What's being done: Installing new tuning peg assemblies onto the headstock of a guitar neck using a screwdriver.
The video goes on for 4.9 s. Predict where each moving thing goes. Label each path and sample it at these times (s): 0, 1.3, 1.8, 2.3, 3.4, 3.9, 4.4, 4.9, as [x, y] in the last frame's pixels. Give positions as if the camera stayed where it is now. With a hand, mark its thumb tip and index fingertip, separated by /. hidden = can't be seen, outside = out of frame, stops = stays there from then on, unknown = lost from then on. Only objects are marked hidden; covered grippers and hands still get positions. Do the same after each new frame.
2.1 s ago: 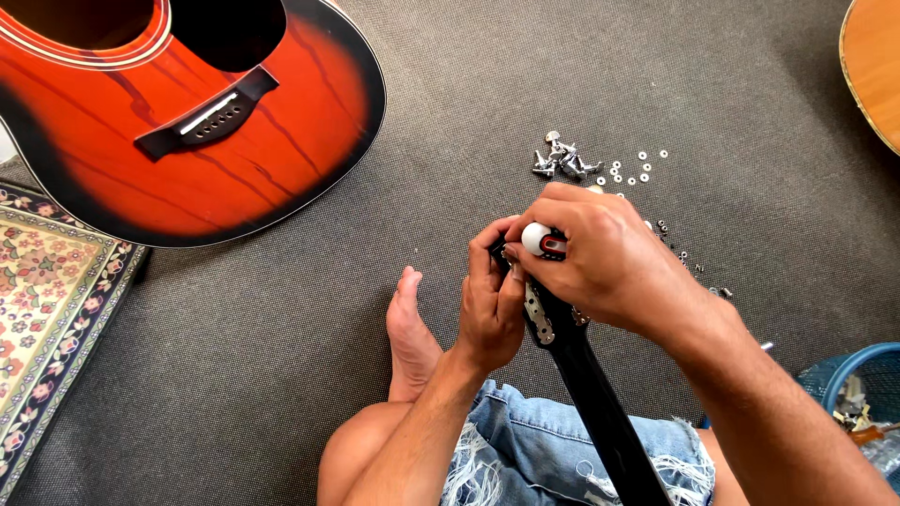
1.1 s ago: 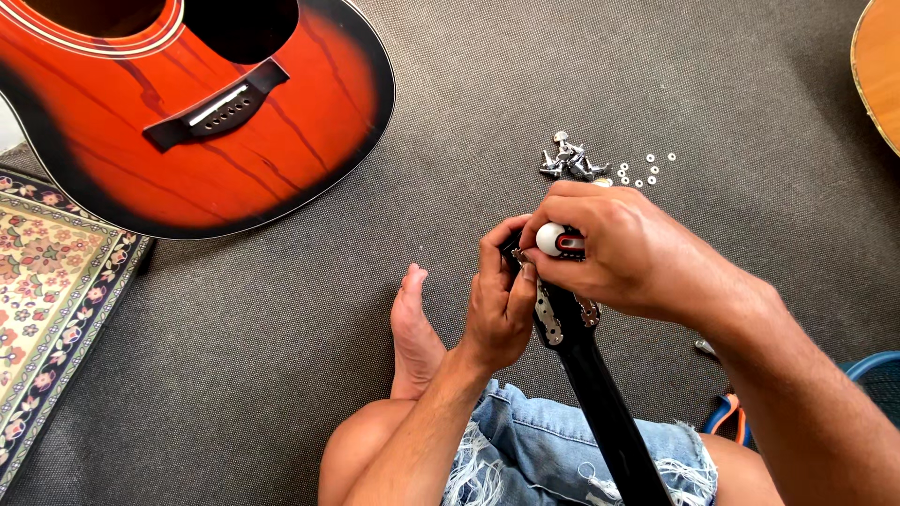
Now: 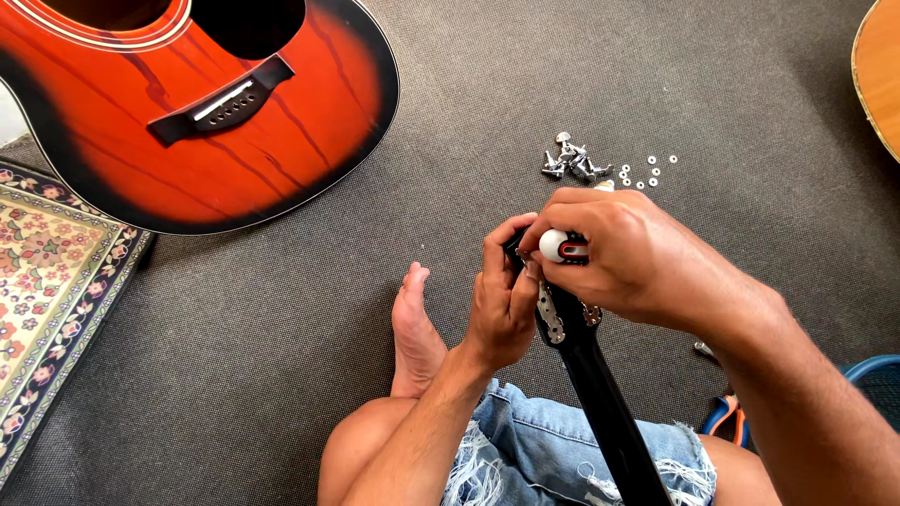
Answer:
black guitar neck with headstock: [582, 358] [607, 362] [614, 362] [607, 365] [594, 361] [585, 362] stops
stars-and-stripes screwdriver: [564, 247] hidden hidden [668, 475] [649, 326] [639, 303] [628, 279] [617, 253]
left hand: [534, 259]/[528, 220] [542, 266]/[545, 223] [545, 266]/[546, 227] [542, 268]/[539, 226] [532, 263]/[530, 223] [529, 273]/[528, 228] [524, 276]/[525, 230] [529, 260]/[529, 221]
right hand: [538, 261]/[529, 257] outside unknown

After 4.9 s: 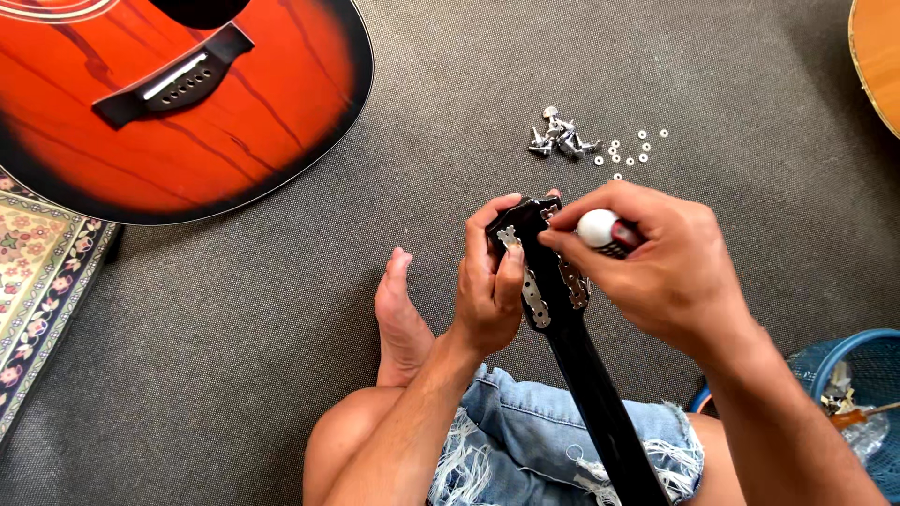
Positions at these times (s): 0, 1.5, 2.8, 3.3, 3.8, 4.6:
stars-and-stripes screwdriver: [609, 233] [556, 230] [547, 238] [568, 227] [550, 239] [534, 219]
right hand: [544, 238]/[554, 231] [524, 236]/[509, 232] [522, 243]/[503, 234] [521, 233]/[512, 224] [520, 246]/[506, 231] [517, 227]/[514, 210]

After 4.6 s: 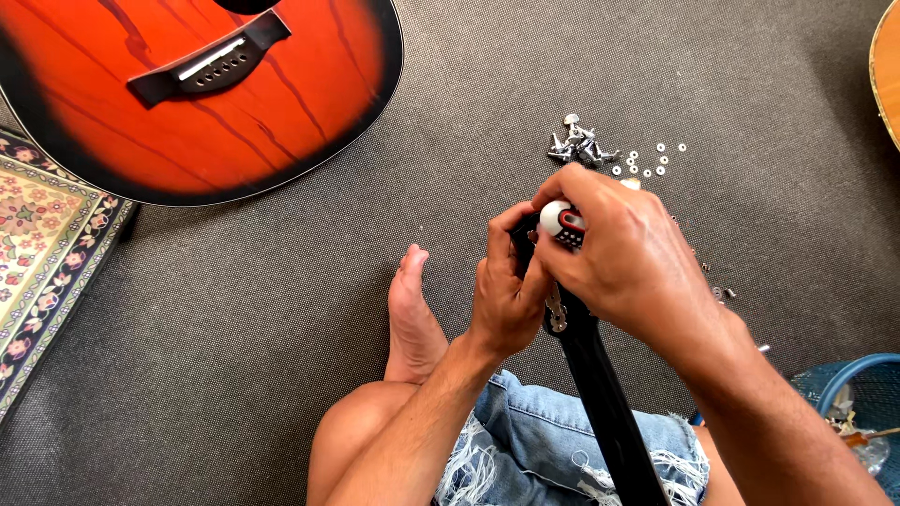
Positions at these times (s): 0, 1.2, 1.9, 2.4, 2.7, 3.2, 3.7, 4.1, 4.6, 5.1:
black guitar neck with headstock: [585, 351] [606, 370] [618, 371] [608, 396] [602, 386] [576, 365] [571, 364] stops
stars-and-stripes screwdriver: [564, 224] [656, 376] [652, 361] [650, 349] [626, 317] [635, 268] [580, 259] [577, 251] [564, 251] [559, 258]
tiny metal screw: hidden hidden hidden hidden hidden [579, 255] [509, 255] [509, 254] [505, 256] [503, 256]
left hand: [546, 250]/[533, 211] [557, 262]/[547, 212] [551, 269]/[541, 224] [524, 283]/[511, 242] [507, 284]/[497, 231] [510, 272]/[509, 223] [518, 262]/[510, 219] stops
right hand: [546, 230]/[545, 213] [641, 387]/[647, 388] [608, 324]/[603, 339] [598, 345]/[596, 341] [554, 330]/[562, 327] [585, 253]/[587, 242] [527, 259]/[516, 251] [525, 252]/[515, 252] [526, 259]/[519, 256] [520, 259]/[517, 257]

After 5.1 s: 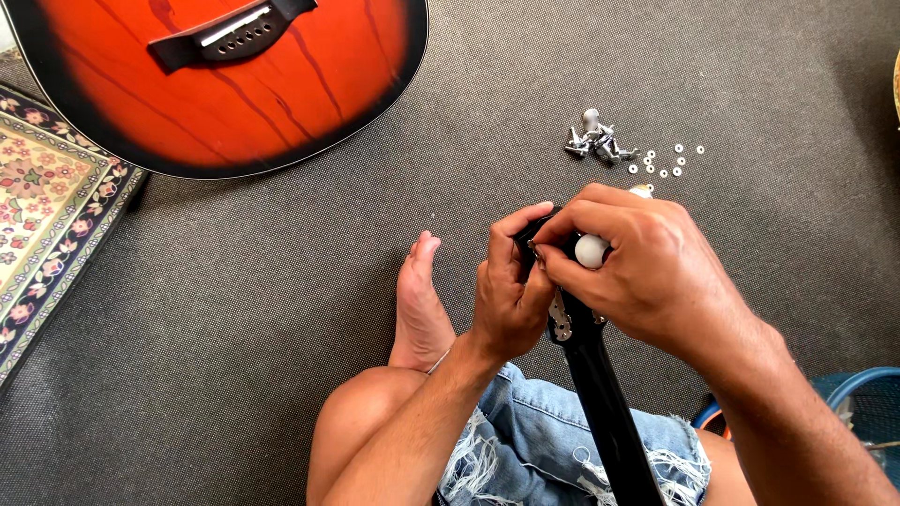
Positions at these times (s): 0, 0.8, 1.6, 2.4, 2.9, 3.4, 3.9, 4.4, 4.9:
stars-and-stripes screwdriver: [592, 252] [585, 256] [586, 257] [709, 224] [725, 275] [656, 196] [638, 195] [635, 190] [601, 212]
left hand: [545, 258]/[541, 211] [542, 256]/[540, 212] [543, 255]/[540, 210] [544, 254]/[543, 208] [543, 254]/[545, 210] [546, 258]/[537, 230] [546, 258]/[537, 236] [543, 257]/[537, 234] [541, 259]/[533, 225]
right hand: [551, 251]/[548, 249] [539, 246]/[560, 247] [544, 252]/[557, 251] [629, 222]/[638, 163] [825, 146]/[758, 158] [665, 135]/[705, 133] [636, 135]/[674, 138] [627, 133]/[672, 132] [565, 237]/[578, 177]

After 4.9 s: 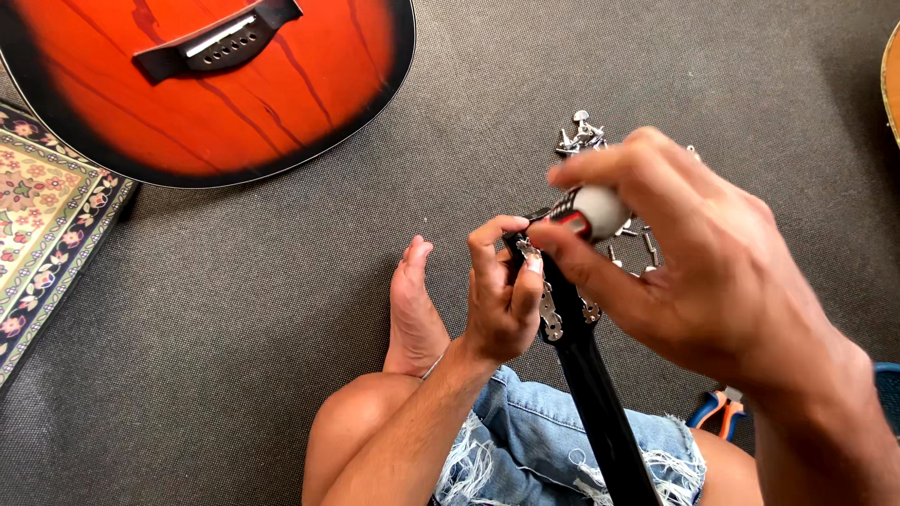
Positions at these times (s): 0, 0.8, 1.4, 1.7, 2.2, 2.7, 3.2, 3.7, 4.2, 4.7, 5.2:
black guitar neck with headstock: [579, 358] [583, 360] [587, 358] [589, 358] [595, 357] [596, 361] [597, 365] [601, 370] [600, 365] [595, 365] [587, 362]
left hand: [530, 263]/[522, 229] [532, 258]/[529, 214] [533, 259]/[536, 213] [539, 262]/[533, 211] [547, 256]/[537, 213] [545, 269]/[531, 214] [542, 267]/[531, 229] [548, 266]/[528, 214] stops
right hand: [548, 244]/[560, 183] [534, 207]/[603, 195] [554, 217]/[574, 170] [554, 219]/[602, 214] [561, 210]/[626, 218] [560, 204]/[627, 224] [545, 201]/[600, 225] [551, 216]/[619, 234] [546, 216]/[613, 227] [545, 213]/[616, 237] [555, 220]/[636, 235]

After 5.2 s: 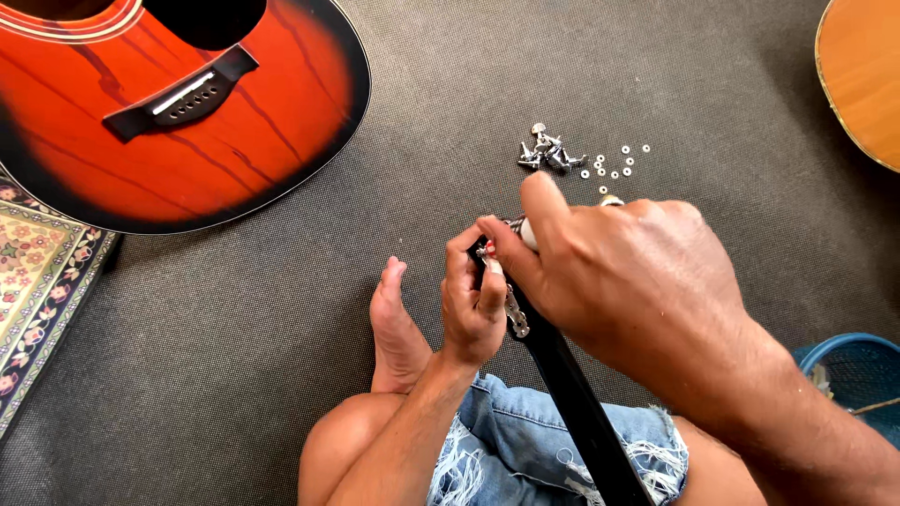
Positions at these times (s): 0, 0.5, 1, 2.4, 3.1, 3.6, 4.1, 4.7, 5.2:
black guitar neck with headstock: [554, 360] [560, 364] [574, 362] [585, 354] [589, 354] [596, 349] [593, 344] [591, 342] [585, 343]
stars-and-stripes screwdriver: [517, 235] [543, 245] [705, 248] [601, 366] [599, 365] [603, 373] [577, 387] [577, 390] [560, 397]
left hand: [493, 264]/[487, 230] [497, 268]/[491, 227] [512, 305]/[509, 224] [527, 286]/[519, 218] [544, 307]/[517, 212] [554, 301]/[530, 217] [544, 308]/[528, 219] [534, 277]/[520, 221] [515, 262]/[514, 223]
right hand: [492, 231]/[565, 237] [514, 258]/[553, 230] [733, 250]/[726, 230] [564, 367]/[591, 349] [561, 358]/[590, 357] [562, 359]/[570, 318] [597, 366]/[549, 327] [586, 366]/[551, 330] [547, 374]/[542, 328]

